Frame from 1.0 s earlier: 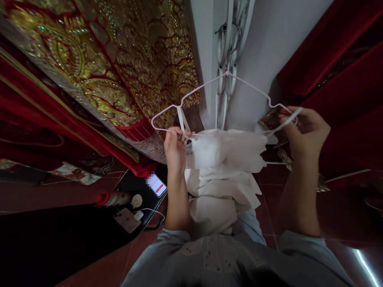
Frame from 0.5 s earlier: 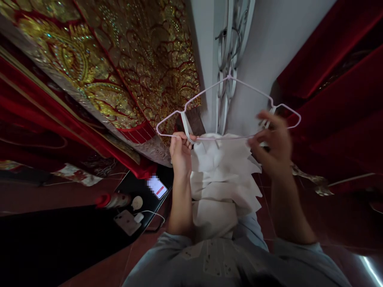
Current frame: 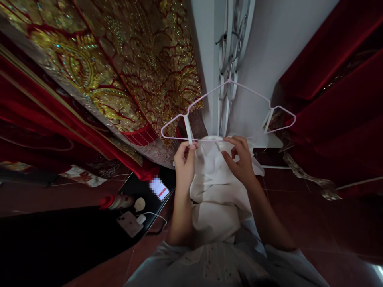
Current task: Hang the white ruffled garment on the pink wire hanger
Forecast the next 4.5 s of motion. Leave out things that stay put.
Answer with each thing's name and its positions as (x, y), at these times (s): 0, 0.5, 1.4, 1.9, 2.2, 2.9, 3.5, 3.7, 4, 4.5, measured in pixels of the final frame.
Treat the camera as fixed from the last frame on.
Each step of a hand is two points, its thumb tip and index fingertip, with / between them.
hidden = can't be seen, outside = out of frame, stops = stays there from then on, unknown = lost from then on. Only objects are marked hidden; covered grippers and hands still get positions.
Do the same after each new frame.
left hand: (196, 144)/(197, 146) (181, 136)/(190, 131) (187, 138)/(194, 139) (188, 137)/(192, 143) (189, 138)/(192, 143) (190, 138)/(193, 142) (156, 132)/(151, 126) (181, 126)/(178, 122) (195, 123)/(191, 125) (188, 133)/(184, 132)
right hand: (225, 150)/(223, 140) (227, 152)/(225, 141) (224, 154)/(221, 142) (265, 134)/(259, 134) (266, 122)/(276, 101) (235, 149)/(233, 140) (232, 151)/(232, 139) stops

